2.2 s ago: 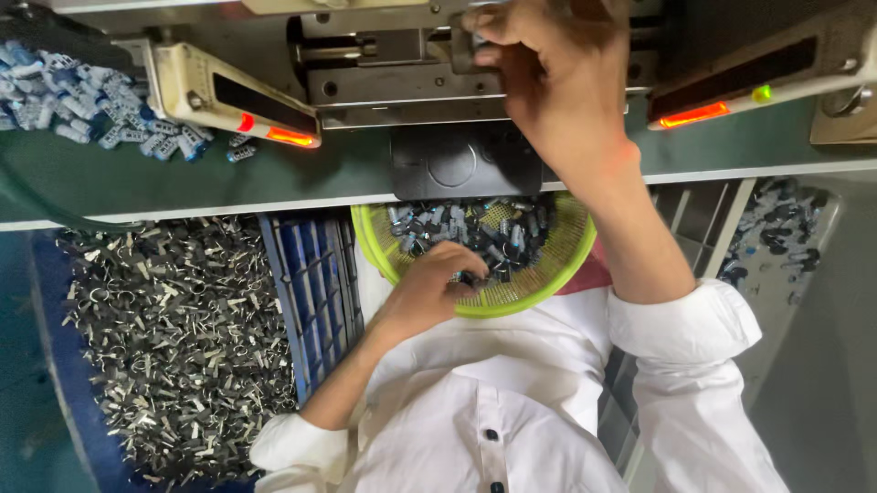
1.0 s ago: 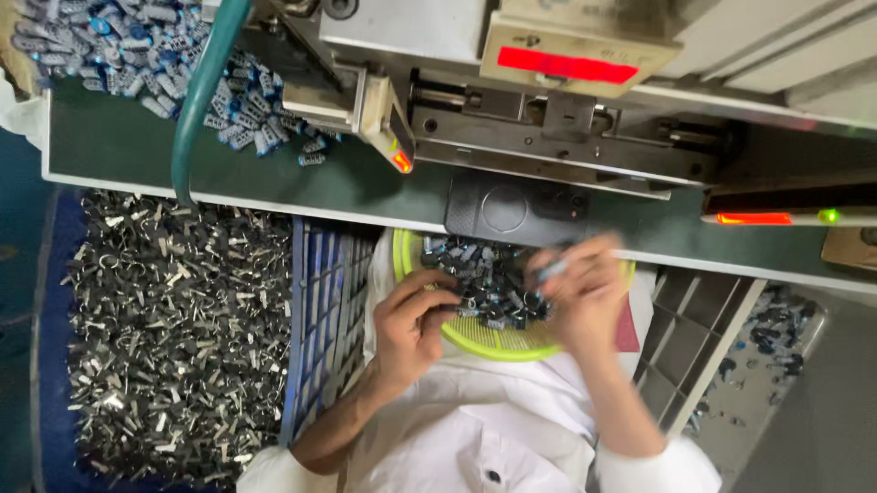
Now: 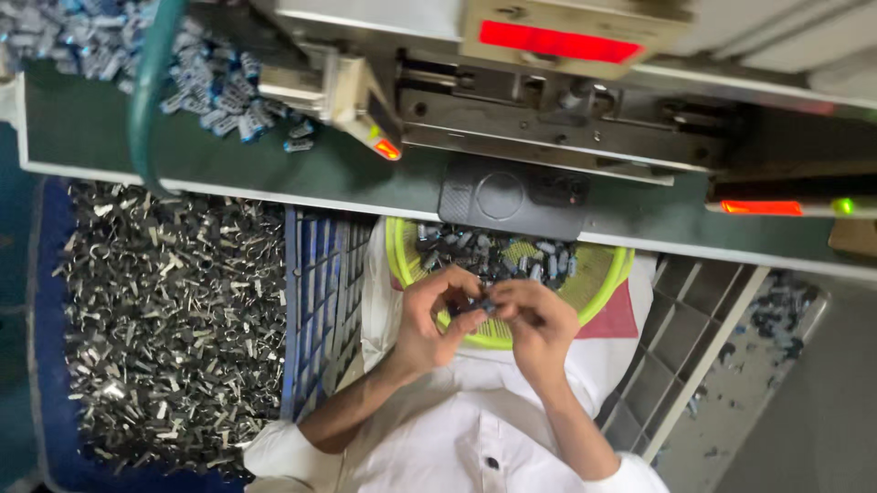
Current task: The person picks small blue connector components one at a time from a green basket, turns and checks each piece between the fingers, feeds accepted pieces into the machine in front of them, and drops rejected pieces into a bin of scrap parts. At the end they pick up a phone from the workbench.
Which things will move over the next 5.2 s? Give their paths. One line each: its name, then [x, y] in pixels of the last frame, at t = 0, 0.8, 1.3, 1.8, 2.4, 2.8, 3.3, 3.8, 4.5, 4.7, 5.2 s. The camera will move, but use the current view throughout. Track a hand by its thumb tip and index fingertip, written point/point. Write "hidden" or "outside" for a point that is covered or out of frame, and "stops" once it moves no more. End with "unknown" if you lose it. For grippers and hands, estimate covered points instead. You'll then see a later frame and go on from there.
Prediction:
small blue-grey connector: [484, 305] [518, 265] [586, 253] [508, 325] [542, 291] [693, 308] hidden hidden hidden hidden hidden
small blue-grey connector: hidden hidden hidden hidden hidden hidden hidden hidden [529, 300] [539, 304] [554, 297]
left hand: [485, 308]/[477, 293] [401, 388]/[394, 388] [424, 326]/[412, 325] [487, 331]/[500, 311] [488, 326]/[481, 289] [488, 279]/[500, 259] [470, 266]/[469, 260] [469, 293]/[476, 266] [519, 308]/[528, 285] [522, 308]/[516, 286] [521, 333]/[517, 328]
right hand: [500, 303]/[502, 298] [513, 265]/[530, 262] [574, 271]/[590, 238] [515, 329]/[520, 318] [547, 299]/[557, 302] [716, 312]/[701, 304] [723, 308]/[711, 322] [518, 285]/[529, 257] [527, 313]/[528, 284] [549, 307]/[558, 288] [547, 303]/[571, 297]

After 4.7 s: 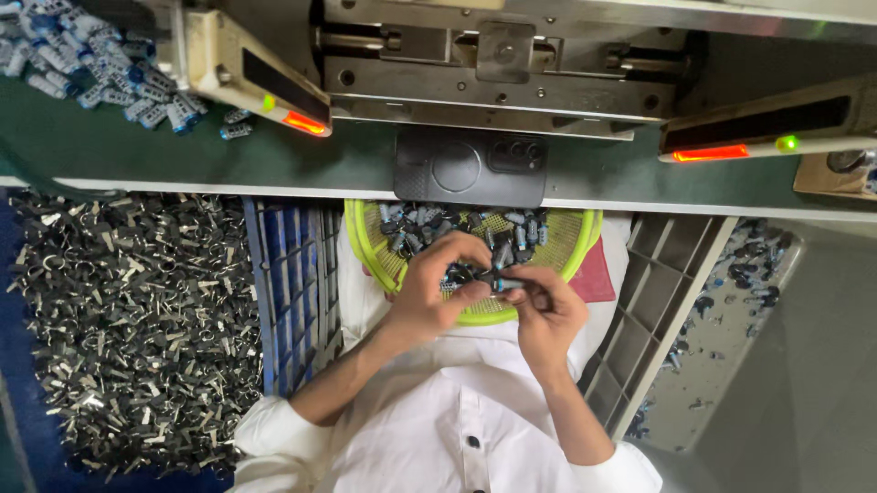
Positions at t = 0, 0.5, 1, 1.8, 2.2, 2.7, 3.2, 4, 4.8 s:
small blue-grey connector: [506, 285] [523, 276] [530, 44] [510, 53] [510, 53] hidden hidden hidden hidden
small blue-grey connector: hidden hidden hidden [473, 277] [495, 259] [528, 34] [508, 51] [508, 51] hidden
small blue-grey connector: hidden hidden hidden hidden hidden hidden hidden [511, 274] [528, 35]
left hand: [484, 290]/[477, 267] [484, 315]/[479, 310] [437, 281]/[443, 289] [465, 283]/[456, 267] [444, 318]/[443, 299] [470, 279]/[467, 262] [527, 226]/[527, 226] [487, 287]/[486, 273] [413, 265]/[430, 290]
right hand: [517, 287]/[523, 267] [515, 283]/[538, 275] [563, 61]/[556, 36] [490, 278]/[497, 267] [491, 267]/[507, 257] [559, 37]/[552, 23] [551, 201]/[534, 191] [518, 282]/[535, 274] [550, 39]/[534, 27]

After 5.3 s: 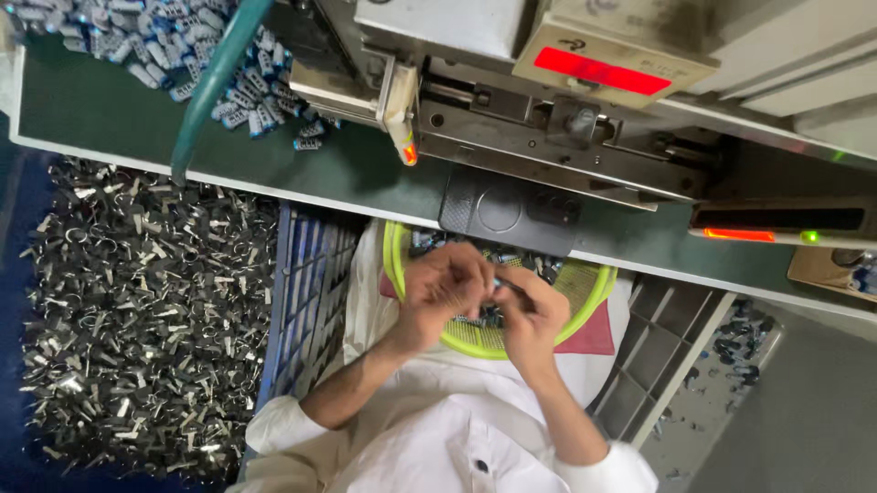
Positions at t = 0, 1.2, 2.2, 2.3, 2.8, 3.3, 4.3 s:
small blue-grey connector: [493, 285] [581, 118] [567, 124] hidden hidden hidden hidden
small blue-grey connector: hidden hidden [521, 314] [520, 318] [527, 303] [579, 118] hidden
left hand: [473, 286]/[471, 288] [493, 322]/[484, 314] [495, 323]/[511, 301] [494, 325]/[491, 313] [495, 342]/[489, 336] [457, 301]/[467, 324] [484, 312]/[481, 298]
right hand: [495, 285]/[500, 268] [605, 114]/[602, 116] [524, 311]/[541, 308] [528, 315]/[555, 311] [520, 303]/[544, 297] [607, 107]/[599, 111] [506, 307]/[525, 306]

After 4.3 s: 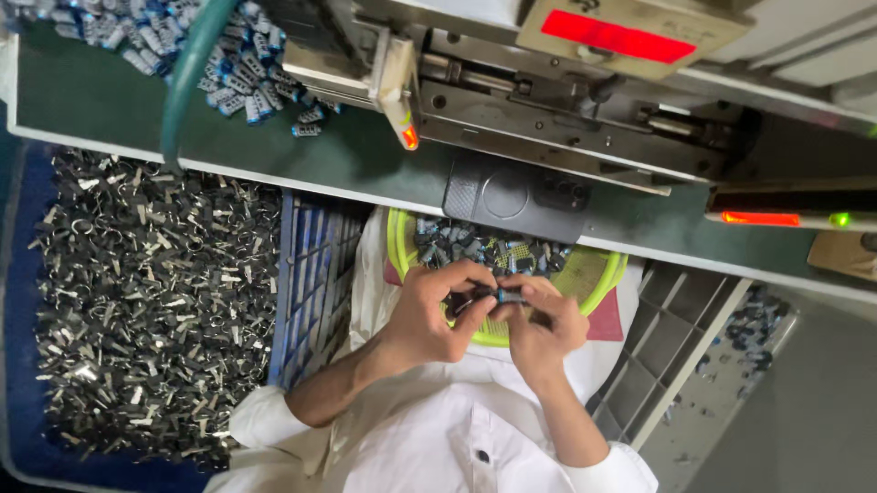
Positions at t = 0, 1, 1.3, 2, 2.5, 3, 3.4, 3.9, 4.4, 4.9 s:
small blue-grey connector: [508, 294] [579, 102] [579, 102] hidden hidden hidden hidden hidden hidden hidden
small blue-grey connector: hidden hidden hidden [506, 306] [529, 316] [540, 291] hidden hidden hidden hidden
small blue-grey connector: hidden hidden hidden hidden hidden hidden [502, 300] [540, 295] [643, 205] [584, 98]
left hand: [490, 300]/[487, 285] [534, 293]/[530, 290] [517, 286]/[510, 282] [500, 308]/[495, 296] [518, 319]/[509, 304] [475, 305]/[463, 299] [491, 300]/[477, 270] [478, 334]/[483, 326] [175, 341]/[248, 289] [514, 259]/[498, 248]
right hand: [513, 294]/[532, 293] [621, 203]/[611, 185] [571, 300]/[577, 293] [535, 315]/[530, 303] [534, 314]/[554, 320] [525, 301]/[552, 279] [513, 302]/[519, 295] [539, 299]/[549, 292] [644, 199]/[687, 209] [621, 105]/[604, 99]

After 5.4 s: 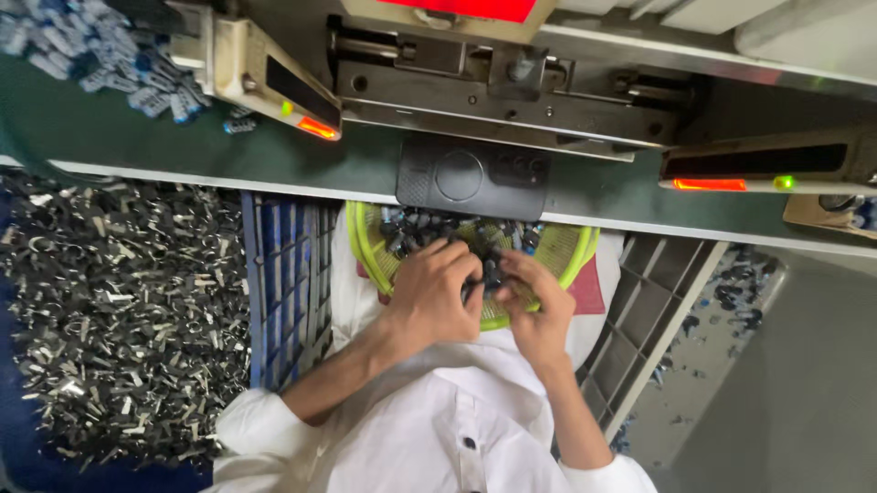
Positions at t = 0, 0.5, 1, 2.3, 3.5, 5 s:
small blue-grey connector: hidden [485, 295] [540, 231] hidden hidden hidden
small blue-grey connector: hidden hidden hidden [489, 268] [527, 68] hidden
left hand: [476, 287]/[470, 281] [446, 297]/[461, 290] [406, 273]/[408, 263] [462, 287]/[459, 269] [463, 274]/[469, 268] [433, 273]/[439, 267]
right hand: [505, 289]/[512, 266] [491, 293]/[514, 287] [526, 243]/[559, 225] [492, 274]/[506, 257] [577, 120]/[540, 78] [549, 196]/[593, 199]

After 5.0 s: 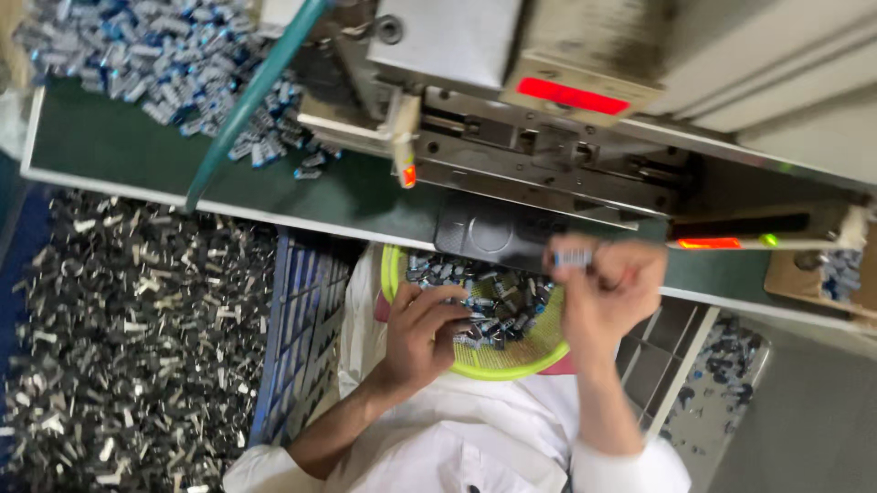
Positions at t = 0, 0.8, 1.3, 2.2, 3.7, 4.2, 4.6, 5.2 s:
small blue-grey connector: [571, 256] [557, 155] hidden hidden hidden hidden hidden hidden
small blue-grey connector: hidden [481, 310] [478, 317] [562, 158] hidden hidden hidden hidden
small blue-grey connector: hidden hidden hidden hidden [260, 123] [604, 310] outside hidden
left hand: [455, 322]/[462, 316] [464, 325]/[457, 311] [464, 324]/[455, 309] [219, 25]/[244, 39] [282, 114]/[258, 91] [501, 355]/[505, 317] [467, 325]/[472, 295] [452, 324]/[460, 298]
right hand: [567, 257]/[607, 261] [477, 310]/[481, 293] [482, 325]/[500, 315] [578, 158]/[573, 161] [496, 332]/[491, 329] [615, 310]/[605, 318] outside [566, 341]/[572, 331]

